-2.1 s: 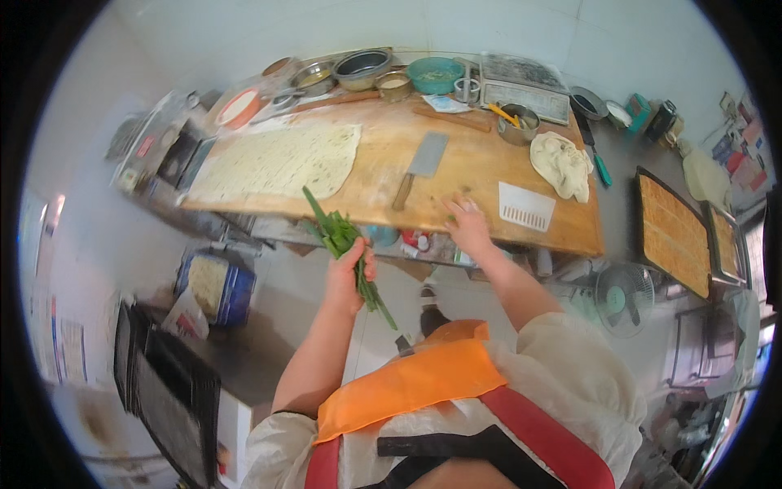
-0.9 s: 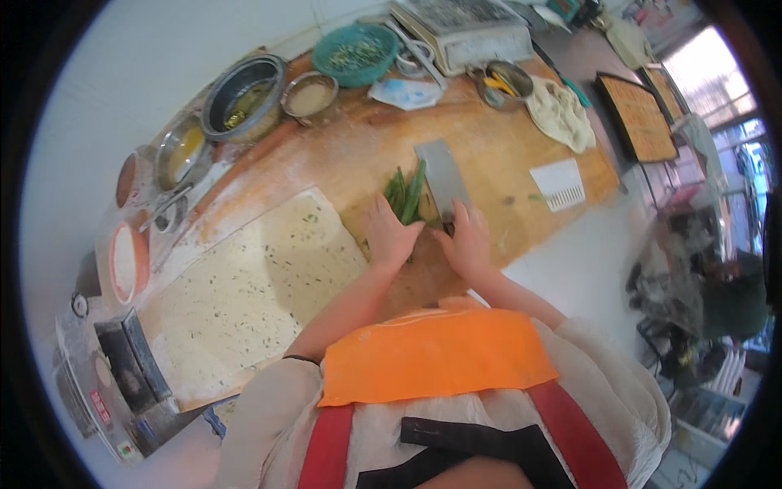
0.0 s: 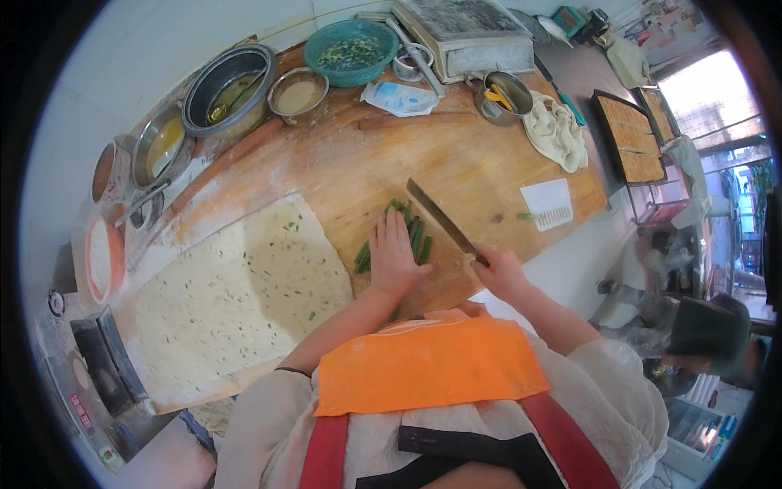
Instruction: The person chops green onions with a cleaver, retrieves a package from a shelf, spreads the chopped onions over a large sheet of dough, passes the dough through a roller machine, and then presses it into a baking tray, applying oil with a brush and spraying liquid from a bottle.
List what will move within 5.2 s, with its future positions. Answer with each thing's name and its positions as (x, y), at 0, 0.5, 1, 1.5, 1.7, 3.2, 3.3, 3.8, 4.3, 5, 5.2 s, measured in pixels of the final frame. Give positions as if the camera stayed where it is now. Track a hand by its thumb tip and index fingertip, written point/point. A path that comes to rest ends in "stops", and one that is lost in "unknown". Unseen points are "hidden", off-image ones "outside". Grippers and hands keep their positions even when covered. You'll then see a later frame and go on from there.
bunch of green onions: (401, 235) (392, 225) (395, 214) (401, 207) stops
cleaver with wooden handle: (446, 222) (409, 215) (416, 212) (420, 224) (418, 224) (420, 222) (411, 238) (409, 238) (420, 233) stops
left hand: (425, 258)/(397, 213) (397, 229)/(393, 208) (400, 228)/(400, 219) (399, 229)/(399, 219) (399, 228)/(398, 219) (389, 238)/(388, 232) (387, 239)/(386, 231) (387, 241)/(387, 236) (392, 231)/(391, 222) (395, 235)/(394, 230) (392, 238)/(391, 229)
right hand: (473, 263)/(475, 254) (447, 254)/(457, 248) (457, 243)/(461, 240) (459, 252)/(462, 251) (459, 253)/(461, 252) (450, 262)/(454, 263) (452, 272)/(456, 272) (447, 265)/(449, 268) (461, 269)/(464, 269) stops

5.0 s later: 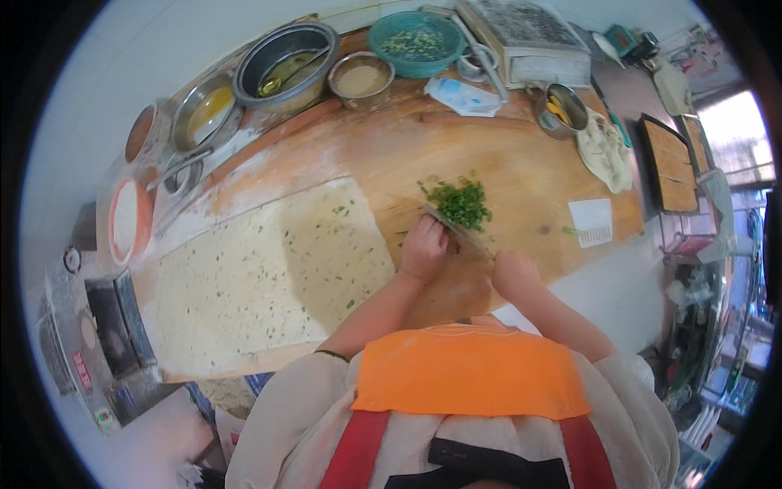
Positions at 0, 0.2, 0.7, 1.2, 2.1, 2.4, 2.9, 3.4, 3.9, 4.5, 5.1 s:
cleaver with wooden handle: (464, 236) (462, 239) (465, 239) (461, 240) (459, 241) (458, 242) (460, 247) (471, 251) (455, 264) (448, 274) (456, 264)
left hand: (441, 235)/(441, 229) (438, 237)/(438, 228) (436, 240)/(435, 239) (433, 245)/(433, 237) (433, 244)/(432, 241) (430, 247)/(432, 240) (430, 246)/(434, 237) (435, 251)/(435, 248) (421, 263)/(424, 258) (415, 272)/(420, 269) (422, 257)/(426, 255)
right hand: (498, 269)/(502, 270) (499, 272)/(502, 274) (499, 273)/(499, 274) (490, 277)/(492, 277) (492, 274)/(495, 275) (494, 281)/(495, 281) (494, 280)/(496, 282) (501, 278)/(505, 281) (489, 294)/(495, 294) (487, 304)/(492, 305) (494, 296)/(497, 296)

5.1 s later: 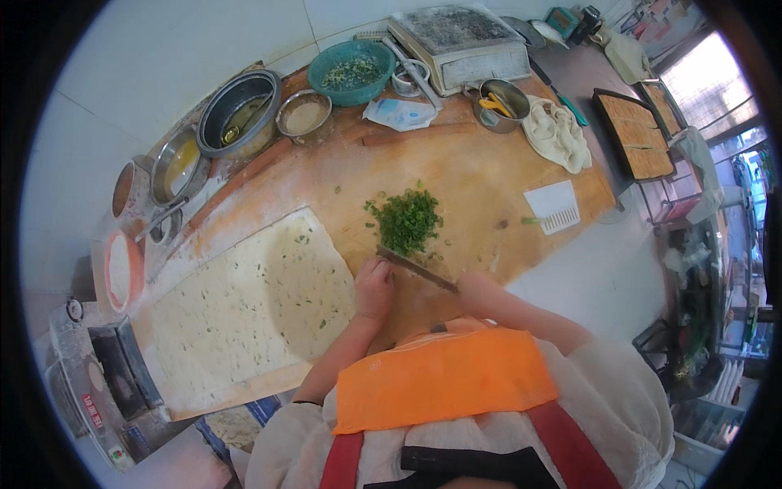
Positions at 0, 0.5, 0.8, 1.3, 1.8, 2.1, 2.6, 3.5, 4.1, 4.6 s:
cleaver with wooden handle: (422, 271) (422, 221) (462, 241) (452, 203) stops
brown cardboard box: hidden hidden hidden hidden (493, 239) (493, 239) (493, 232) (483, 231) (478, 230) (488, 242)
left hand: (387, 270)/(391, 267) (376, 206)/(355, 188) (441, 238)/(433, 214) (427, 306)/(427, 305) (450, 306)/(449, 300) (433, 281)/(429, 268) (481, 238)/(481, 219) (471, 230)/(469, 226) (450, 236)/(450, 228) (455, 263)/(448, 264)
right hand: (464, 298)/(468, 298) (466, 243)/(467, 243) (486, 254)/(489, 241) (474, 322)/(477, 324) (467, 372)/(475, 368) (491, 360)/(497, 358) (495, 363)/(500, 361) (479, 355)/(479, 351) (478, 280)/(477, 277) (473, 251)/(471, 247)

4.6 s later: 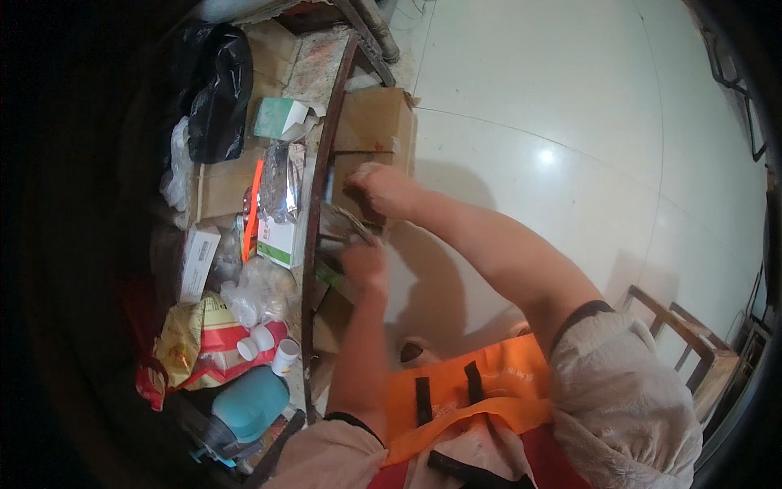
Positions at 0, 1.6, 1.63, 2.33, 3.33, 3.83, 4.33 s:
brown cardboard box: (374, 147) (382, 160) (378, 158) (69, 250) hidden hidden hidden
white seasoning packet: (351, 224) (555, 310) (552, 316) outside hidden hidden hidden
left hand: (372, 235)/(367, 245) (407, 217)/(347, 209) (400, 211)/(342, 202) outside unknown
right hand: (362, 193)/(355, 188) (565, 342)/(561, 338) (562, 345)/(558, 340) outside unknown

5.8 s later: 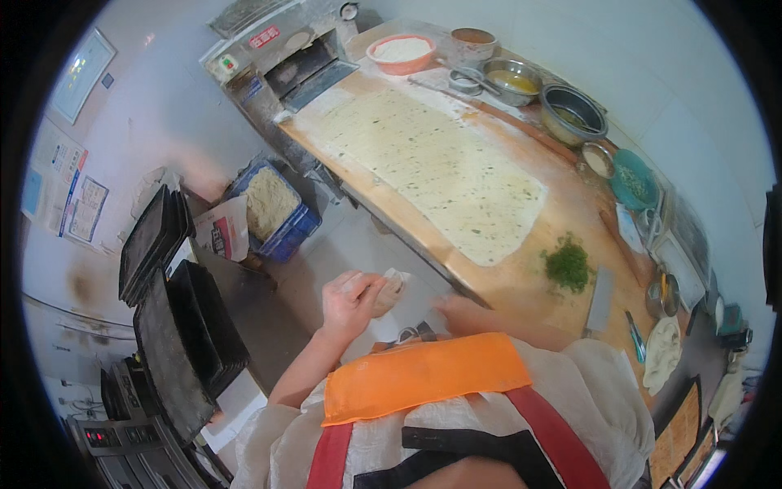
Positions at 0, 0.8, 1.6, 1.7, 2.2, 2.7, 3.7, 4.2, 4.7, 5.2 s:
cleaver with wooden handle: (599, 308) (599, 308) (599, 308) (599, 308) (599, 308) (599, 308) (599, 308) (599, 308) (596, 316) (571, 290)
white seasoning packet: (390, 291) (341, 134) (347, 90) (336, 85) (316, 81) (332, 80) (359, 51) (364, 40) (364, 40) hidden
left hand: (382, 282)/(378, 281) (340, 175)/(340, 165) (343, 121)/(354, 118) (334, 115)/(343, 112) (316, 107)/(326, 101) (327, 82)/(340, 86) (367, 59)/(363, 55) (371, 64)/(370, 60) (467, 180)/(485, 163) (571, 266)/(585, 247)
right hand: (441, 332)/(431, 303) (385, 125)/(376, 130) (440, 161)/(445, 163) (431, 180)/(437, 181) (483, 169)/(494, 166) (410, 165)/(412, 163) (498, 229)/(506, 232) (500, 219)/(518, 209) (573, 351)/(594, 347) (549, 327)/(558, 324)

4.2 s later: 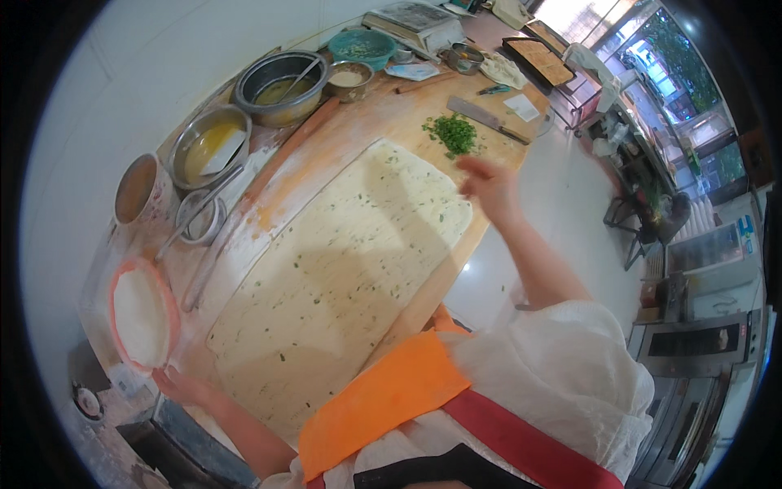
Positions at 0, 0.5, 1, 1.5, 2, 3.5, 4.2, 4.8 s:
bunch of green onions: (453, 133) (453, 133) (458, 145) (466, 137) (393, 190) (338, 282) (347, 274) (367, 268)
cleaver with wooden handle: (483, 117) (478, 118) (466, 134) (479, 147) (413, 204) (483, 138) (446, 158) (424, 178)
left hand: (163, 370)/(153, 371) (387, 222)/(363, 198) (442, 133)/(422, 116) (468, 144)/(455, 128) (393, 187)/(377, 184) (407, 139)/(385, 130) (384, 206)/(357, 195) (445, 197)/(421, 175)
right hand: (466, 184)/(454, 165) (502, 142)/(502, 125) (493, 160)/(489, 152) (485, 178)/(483, 180) (437, 238)/(438, 235) (488, 168)/(485, 167) (471, 192)/(469, 196) (461, 211)/(462, 213)

